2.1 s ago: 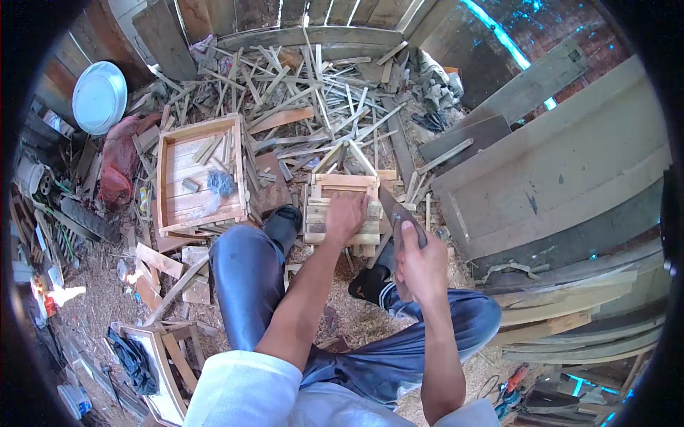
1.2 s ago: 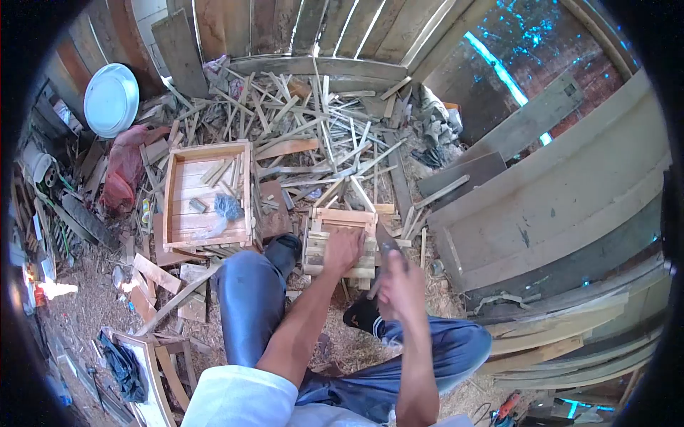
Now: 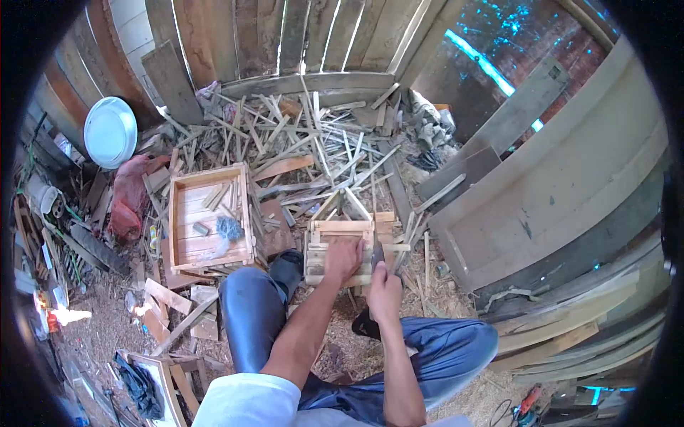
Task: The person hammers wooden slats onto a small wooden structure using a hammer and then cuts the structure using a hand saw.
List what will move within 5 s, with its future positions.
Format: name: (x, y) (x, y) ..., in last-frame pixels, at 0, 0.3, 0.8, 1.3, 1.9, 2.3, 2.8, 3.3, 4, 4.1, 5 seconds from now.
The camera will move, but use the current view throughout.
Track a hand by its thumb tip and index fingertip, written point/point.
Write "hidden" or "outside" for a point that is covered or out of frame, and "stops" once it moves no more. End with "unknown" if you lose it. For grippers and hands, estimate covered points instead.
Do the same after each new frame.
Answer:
hand saw: (377, 256) (382, 256) (381, 275) (390, 286) (376, 264) (392, 279) (387, 281) (380, 257) (380, 267) stops
right hand: (383, 260)/(375, 284) (390, 265)/(379, 286) (389, 296)/(373, 307) (396, 297)/(388, 325) (368, 264)/(365, 277) (419, 278)/(408, 309) (405, 277)/(400, 306) (396, 252)/(389, 274) (395, 257)/(389, 284) (399, 270)/(395, 300) (401, 284)/(387, 293)

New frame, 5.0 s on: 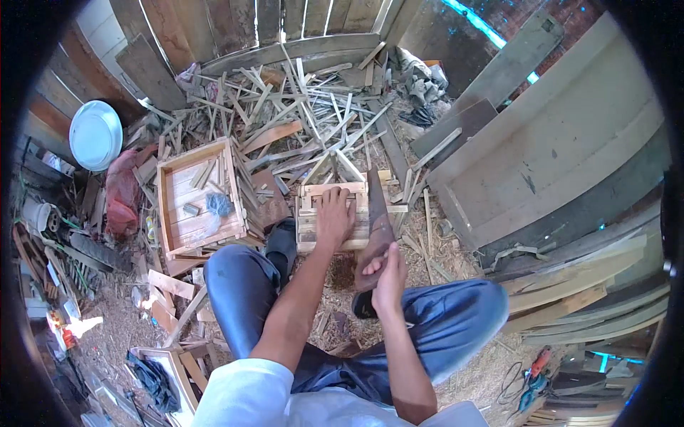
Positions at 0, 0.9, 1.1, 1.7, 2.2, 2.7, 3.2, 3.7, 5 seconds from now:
hand saw: (377, 230) (394, 178) (388, 169) (384, 182) (373, 225) (398, 190) (377, 199) (368, 188) (425, 258)
small house-shaped slatted wooden structure: (333, 210) (339, 199) (339, 200) (337, 201) (338, 200) (340, 203) (340, 201) (335, 203) (350, 205)
left hand: (355, 202)/(348, 194) (351, 178)/(347, 184) (351, 179)/(347, 185) (351, 182)/(348, 189) (352, 184)/(348, 190) (352, 181)/(347, 186) (355, 183)/(351, 189) (351, 182)/(347, 188) (385, 215)/(396, 213)
right hand: (400, 244)/(386, 254) (402, 186)/(408, 204) (387, 176)/(392, 192) (380, 193)/(384, 202) (357, 258)/(357, 261) (404, 202)/(403, 217) (374, 221)/(373, 231) (351, 200)/(355, 213) (405, 287)/(394, 297)

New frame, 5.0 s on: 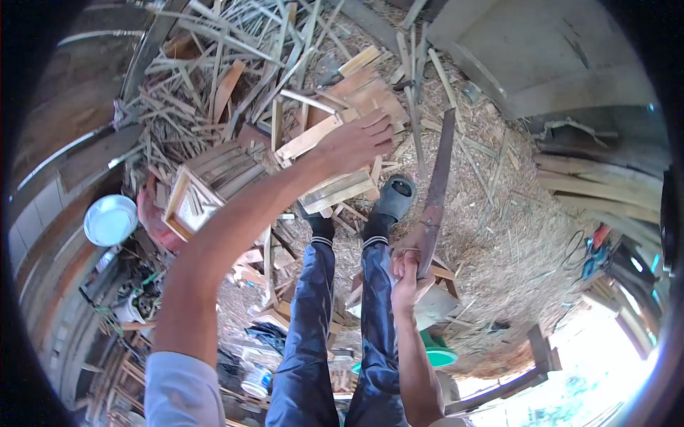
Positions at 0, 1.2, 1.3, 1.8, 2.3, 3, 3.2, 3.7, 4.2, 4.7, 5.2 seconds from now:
hand saw: (435, 197) (401, 194) (393, 180) (339, 171) (287, 186) (274, 162) (285, 170) (294, 190) (300, 199) (295, 160) (286, 160)
small house-shaped slatted wooden structure: (326, 160) (331, 141) (332, 127) (351, 115) (338, 129) (334, 123) (336, 124) (329, 124) (332, 122) (340, 119) (333, 120)
left hand: (373, 149)/(387, 137) (293, 128)/(289, 119) (291, 117)/(287, 110) (306, 127)/(307, 131) (294, 141)/(293, 145) (296, 144)/(296, 145) (301, 146)/(299, 149) (292, 149)/(291, 152) (298, 143)/(297, 150) (289, 135)/(294, 153) (283, 132)/(291, 152)
right hand: (411, 248)/(402, 260) (388, 268)/(385, 272) (382, 262)/(379, 267) (347, 238)/(358, 249) (294, 230)/(304, 242) (277, 198)/(290, 204) (289, 214)/(300, 221) (303, 246)/(310, 248) (310, 257)/(320, 273) (311, 200)/(321, 212) (295, 194)/(305, 204)

